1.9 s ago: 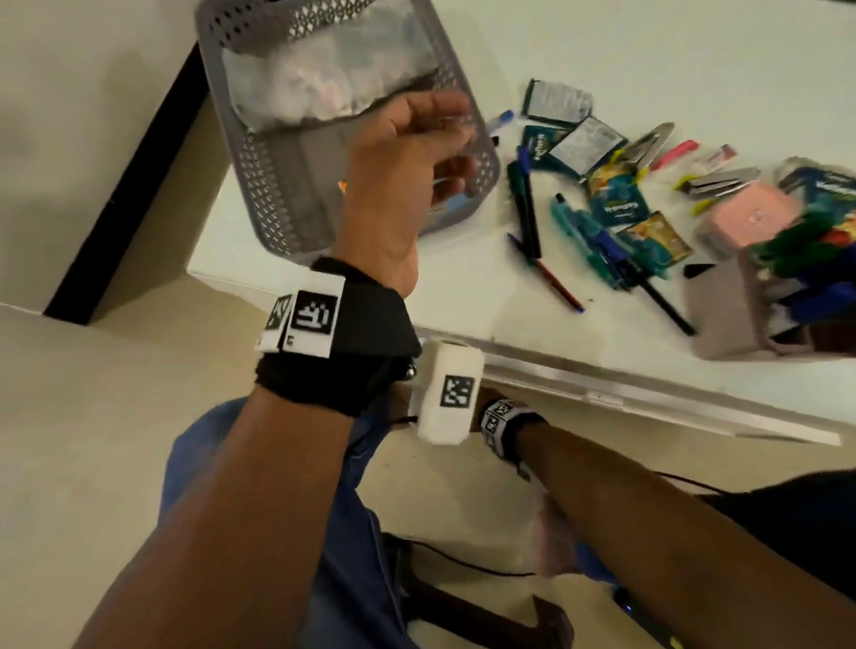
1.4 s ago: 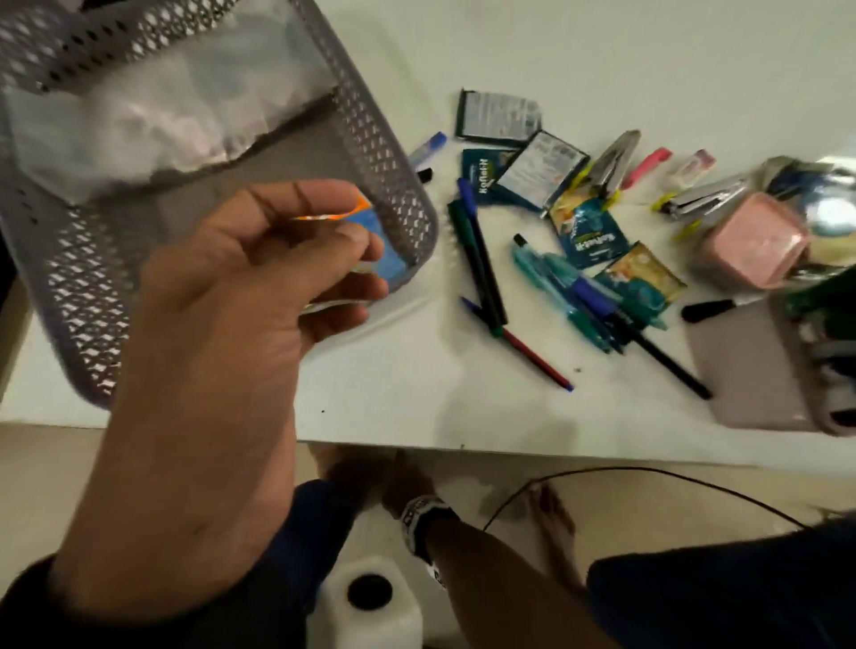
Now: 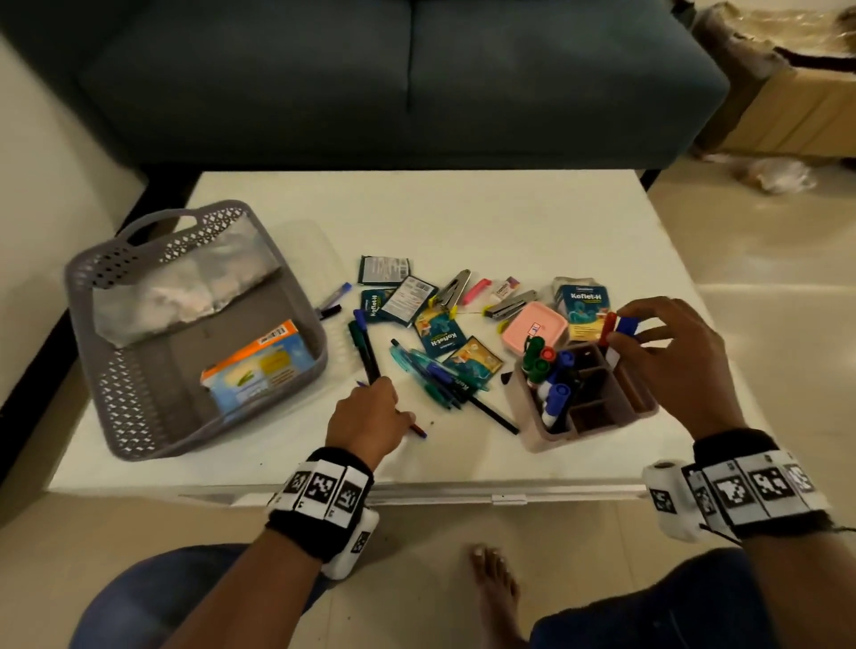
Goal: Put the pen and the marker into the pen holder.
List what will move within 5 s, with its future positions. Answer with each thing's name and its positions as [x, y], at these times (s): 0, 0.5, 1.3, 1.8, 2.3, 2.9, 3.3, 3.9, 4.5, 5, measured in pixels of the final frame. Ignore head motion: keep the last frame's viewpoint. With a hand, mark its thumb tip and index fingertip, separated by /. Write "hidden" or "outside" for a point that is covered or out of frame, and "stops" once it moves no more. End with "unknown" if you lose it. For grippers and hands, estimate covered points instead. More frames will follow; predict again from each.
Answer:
thin red pen: [412, 427] [387, 406] [334, 411] [355, 403] [430, 375] [309, 349] [295, 354] hidden hidden hidden
bunch of dark pens with blue and green caps: [364, 348] [364, 348] [338, 347] [385, 390] [423, 390] [325, 376] [303, 375] [378, 364] [412, 363] [402, 364]
slim pen with black cap: [329, 312] [329, 312] [329, 312] [329, 312] [329, 312] [338, 312] [329, 291] [396, 342] [425, 343] [419, 344]
left hand: [415, 408]/[392, 400] [396, 418]/[381, 402] [333, 416]/[331, 398] [358, 411]/[352, 389] [416, 358]/[426, 362] [319, 360]/[335, 359] [300, 362]/[316, 358] [371, 378]/[386, 382] [407, 379]/[421, 387] [397, 376]/[408, 387]
right hand: [615, 337]/[625, 312] [521, 338]/[517, 332] [347, 369]/[350, 346] [384, 398]/[384, 377] [415, 379]/[406, 376] [343, 323]/[335, 312] [330, 300]/[323, 300] [397, 333]/[378, 342] [431, 329]/[411, 336] [421, 333]/[401, 341]

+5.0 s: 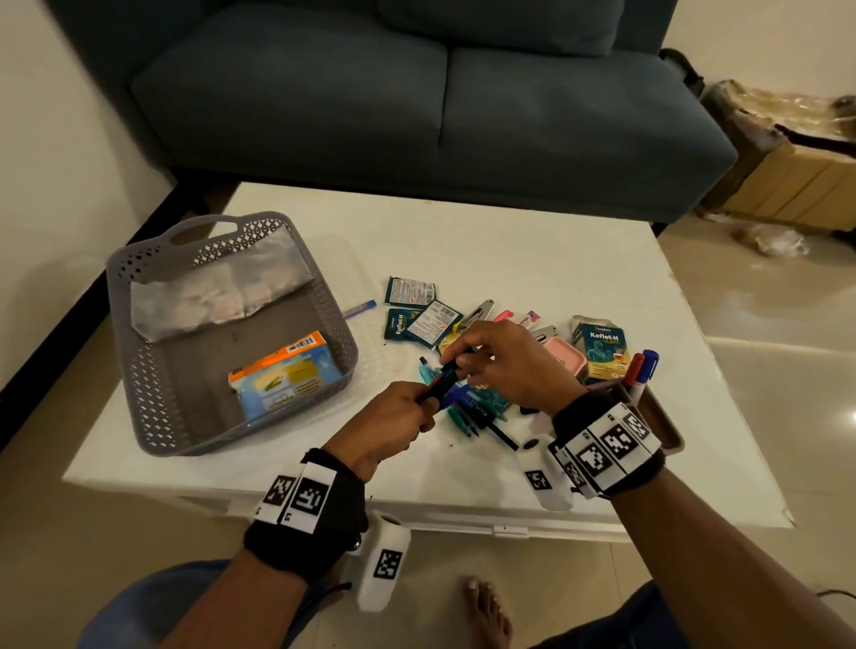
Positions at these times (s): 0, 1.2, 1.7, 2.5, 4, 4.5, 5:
bunch of dark pens with blue and green caps: [439, 384] [453, 393] [459, 370] [587, 364] [668, 393] [659, 388] [650, 383]
left hand: [434, 396]/[443, 407] [449, 399]/[444, 419] [456, 379]/[456, 399] [593, 370]/[604, 399] [689, 427]/[663, 360] [563, 436]/[602, 424] [470, 415]/[442, 396]
right hand: [462, 357]/[443, 362] [460, 379]/[459, 370] [477, 349]/[468, 334] [601, 344]/[605, 309] [669, 383]/[663, 350] [668, 358]/[656, 347] [518, 450]/[504, 427]

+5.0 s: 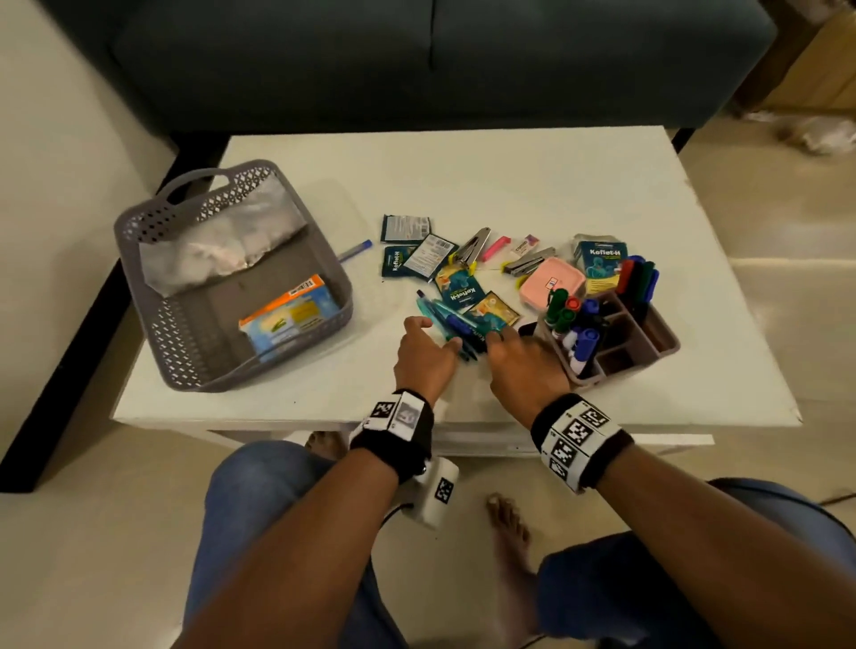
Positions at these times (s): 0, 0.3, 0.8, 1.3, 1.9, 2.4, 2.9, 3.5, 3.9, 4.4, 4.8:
bunch of teal pens: [445, 325] [440, 321] [447, 306] [424, 293] [424, 290] [462, 232] [525, 192] [634, 233] [652, 292] [719, 280] [651, 307]
black pen with blue cap: [464, 331] [469, 313] [457, 290] [444, 305] [683, 289] [658, 269] [702, 279] [645, 293] stops
left hand: [461, 338]/[434, 324] [456, 338]/[437, 313] [455, 323]/[431, 311] [426, 335]/[407, 314] [422, 311]/[416, 305] [463, 249]/[461, 246] [532, 215]/[534, 209] [636, 262]/[661, 262] [664, 307]/[679, 328] [673, 374]/[662, 356] [635, 403]/[610, 409]
right hand: [508, 366]/[495, 346] [494, 354]/[485, 322] [472, 315]/[470, 297] [445, 316]/[441, 290] [663, 307]/[689, 281] [658, 308]/[675, 287] [652, 303]/[668, 296] [698, 259]/[718, 248] [664, 269]/[661, 236] [731, 251]/[741, 233] [667, 272]/[692, 257]

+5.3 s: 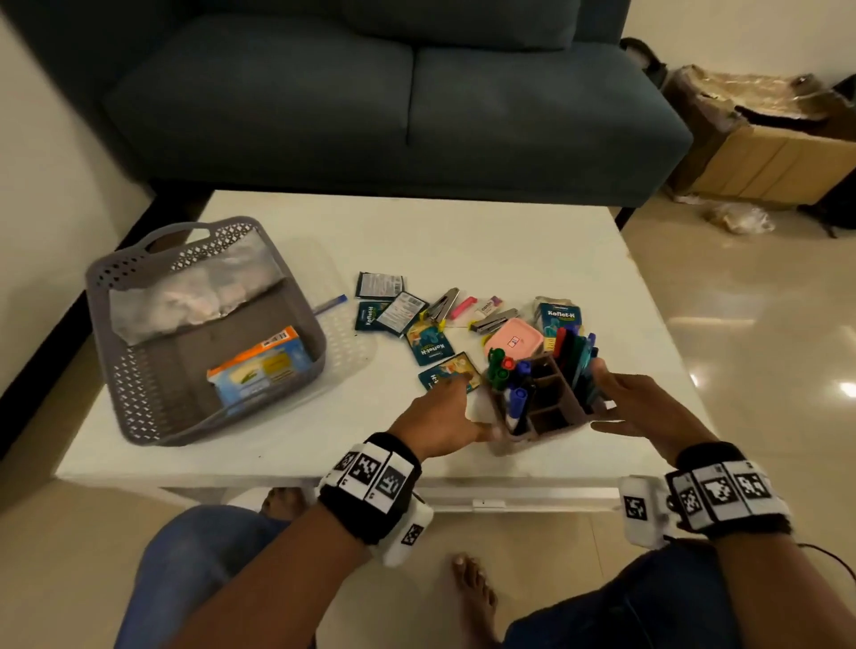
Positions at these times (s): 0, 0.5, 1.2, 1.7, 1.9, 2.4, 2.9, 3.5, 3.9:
mauve compartment pen holder: [542, 399] [412, 410] [396, 396] [336, 418] [336, 418] [336, 418] [336, 418] [356, 387] [339, 370]
white marker with blue cap: [571, 337] [455, 355] [444, 345] hidden hidden hidden hidden hidden hidden
bunch of dark pens with blue and green caps: [571, 355] [451, 378] [438, 366] stops
bunch of teal pens: [586, 364] [460, 403] [446, 392] stops
black pen with blue cap: [587, 351] [467, 376] [454, 362] stops
white marker with black cap: [512, 383] [512, 383] [486, 381] [381, 378] [348, 400] [341, 402] [337, 408] [354, 408] [354, 408]
small clear pen with blue cap: [329, 305] [329, 305] [329, 305] [329, 305] [329, 305] [329, 305] [329, 305] [329, 305] [306, 301]
left hand: [503, 431]/[473, 380] [383, 450]/[382, 383] [371, 425]/[366, 355] [328, 420]/[343, 340] [331, 411]/[345, 332] [338, 395]/[354, 348] [333, 413]/[346, 325] [365, 439]/[356, 322] [345, 432]/[328, 311]
right hand: [592, 358]/[577, 389] [451, 445]/[440, 417] [494, 380]/[483, 373] [401, 340]/[413, 319] [359, 381]/[365, 359] [339, 384]/[345, 361] [325, 420]/[331, 392] [392, 297]/[376, 274] [317, 303]/[315, 295]

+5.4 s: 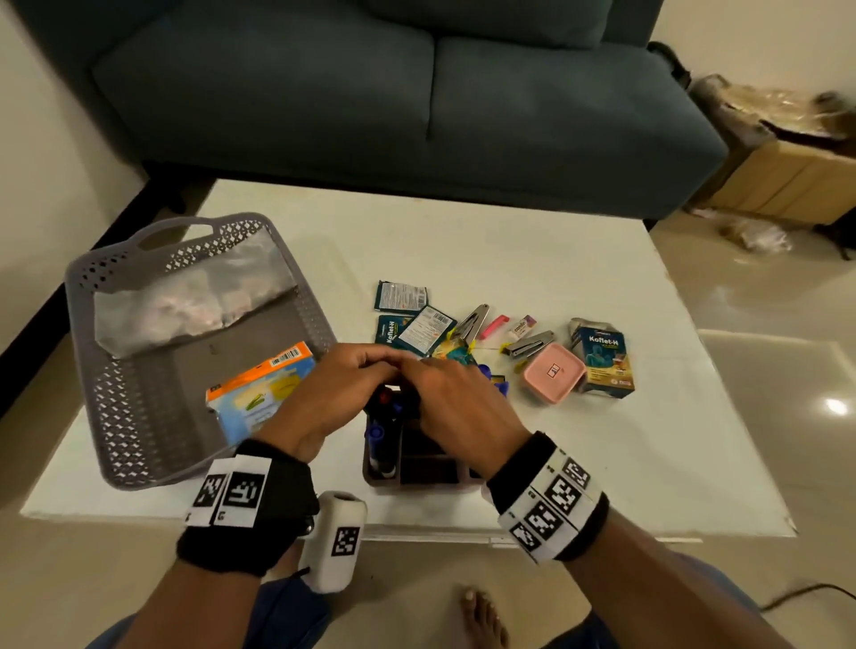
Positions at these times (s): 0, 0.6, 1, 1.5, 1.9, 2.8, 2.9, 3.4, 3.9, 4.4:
small clear pen with blue cap: hidden hidden hidden hidden hidden hidden hidden [409, 413] [408, 461] [399, 460]
left hand: [394, 367]/[420, 361] [398, 364]/[414, 354] [398, 365]/[411, 357] [396, 367]/[409, 363] [396, 360]/[406, 356] [393, 362]/[405, 373] [393, 360]/[406, 370] [396, 359]/[403, 368] [392, 366]/[403, 372] [409, 379]/[410, 357]
right hand: [426, 400]/[400, 370] [436, 396]/[412, 381] [425, 403]/[410, 388] [422, 415]/[404, 397] [438, 414]/[433, 410] [413, 415]/[405, 399] [416, 411]/[406, 396] [429, 408]/[434, 402] [418, 444]/[425, 446] [413, 450]/[404, 430]

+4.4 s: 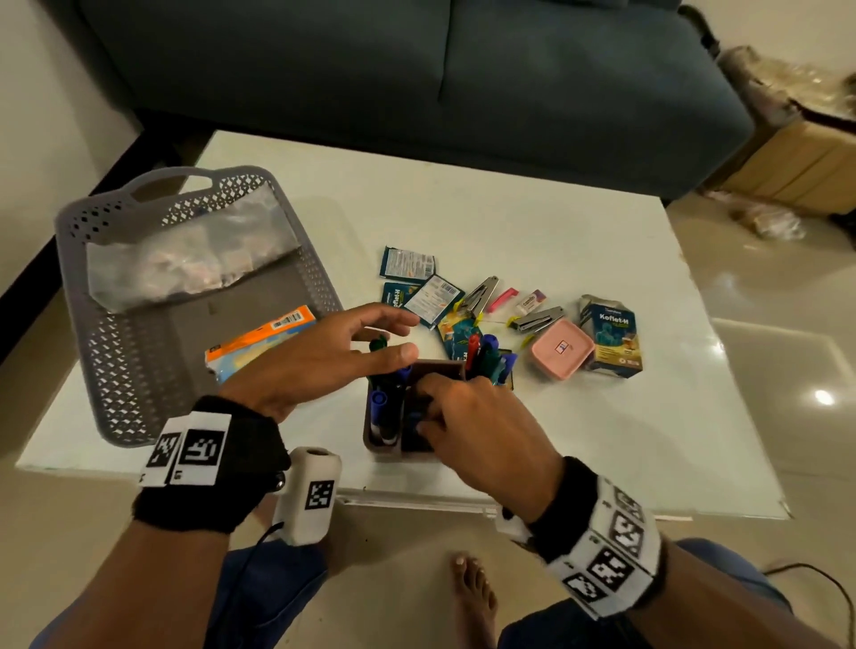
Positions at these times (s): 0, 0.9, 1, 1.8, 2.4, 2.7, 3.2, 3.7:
mauve compartment pen holder: [421, 408] [436, 404] [436, 406] [432, 413] [418, 413] [418, 407] [411, 407] [394, 423]
small clear pen with blue cap: [411, 426] [394, 426] stops
yellow and steel stapler: [538, 320] [538, 320] [538, 320] [538, 320] [529, 335] [525, 341] [519, 288] hidden
small white and pink packet: [530, 302] [530, 297] [544, 305] [514, 315] [513, 319] [512, 321] stops
left hand: [424, 345]/[424, 323] [420, 419]/[426, 376] [420, 420]/[426, 379] [408, 431]/[413, 390] [389, 435]/[385, 394] [396, 425]/[390, 384] [394, 422]/[394, 381] [373, 430]/[393, 362]
right hand: [423, 417]/[413, 397] [534, 313]/[522, 283] [545, 317]/[537, 297] [499, 337]/[498, 313] [487, 343]/[483, 324] [524, 369]/[517, 331] [515, 305]/[528, 285] [398, 395]/[410, 336]

